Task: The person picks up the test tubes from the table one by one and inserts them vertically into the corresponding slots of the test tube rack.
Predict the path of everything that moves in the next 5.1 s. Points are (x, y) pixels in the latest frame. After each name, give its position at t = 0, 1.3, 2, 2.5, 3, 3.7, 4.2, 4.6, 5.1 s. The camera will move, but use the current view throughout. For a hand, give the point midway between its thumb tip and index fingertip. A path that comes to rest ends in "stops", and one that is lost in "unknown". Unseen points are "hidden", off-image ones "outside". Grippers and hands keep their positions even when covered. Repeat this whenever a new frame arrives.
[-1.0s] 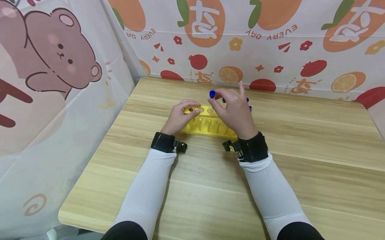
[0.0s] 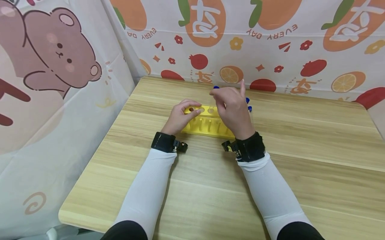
right hand: (202, 94) (199, 101) (196, 105) (196, 106) (197, 108) (199, 108) (212, 95) (245, 84) (246, 114)

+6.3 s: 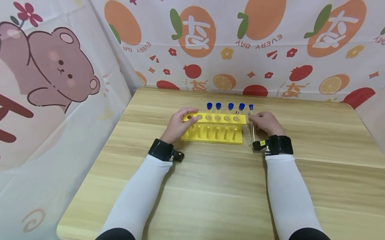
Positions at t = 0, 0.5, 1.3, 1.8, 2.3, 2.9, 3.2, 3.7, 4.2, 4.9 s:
clear test tube with blue cap: (252, 124) (256, 112) (229, 109) (217, 113) (212, 116) (190, 106) (191, 105) (196, 98) (197, 101) (198, 108)
left hand: (188, 114) (189, 114) (184, 101) (207, 119) (205, 118) (185, 101) (186, 101) (189, 94) (190, 96) (193, 104)
right hand: (242, 122) (244, 106) (222, 107) (210, 113) (203, 118) (248, 105) (243, 118) stops

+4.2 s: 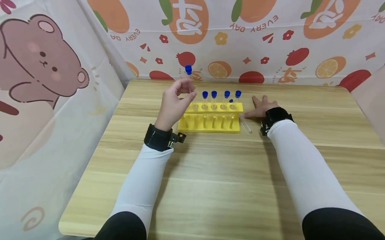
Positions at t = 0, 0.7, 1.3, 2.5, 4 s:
clear test tube with blue cap: (191, 89) (193, 98) (194, 104) stops
left hand: (184, 86) (187, 94) (188, 101) (188, 105) (189, 106)

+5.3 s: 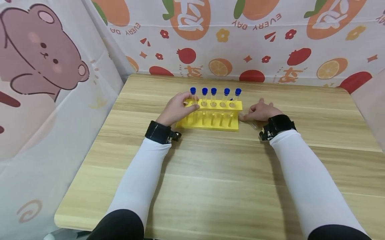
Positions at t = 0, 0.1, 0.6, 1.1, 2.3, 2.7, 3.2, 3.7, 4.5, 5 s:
clear test tube with blue cap: (244, 114) (245, 115) (250, 107) (253, 89) (202, 97) (185, 81) (182, 86) (183, 93) (186, 101) (185, 103)
left hand: (189, 103) (189, 103) (188, 102) (186, 92) (198, 102) (181, 81) (176, 83) (178, 90) (178, 98) (176, 99)
right hand: (237, 118) (238, 118) (239, 113) (241, 95) (195, 112) (194, 114) (196, 115) (198, 114) (201, 113) (204, 110)

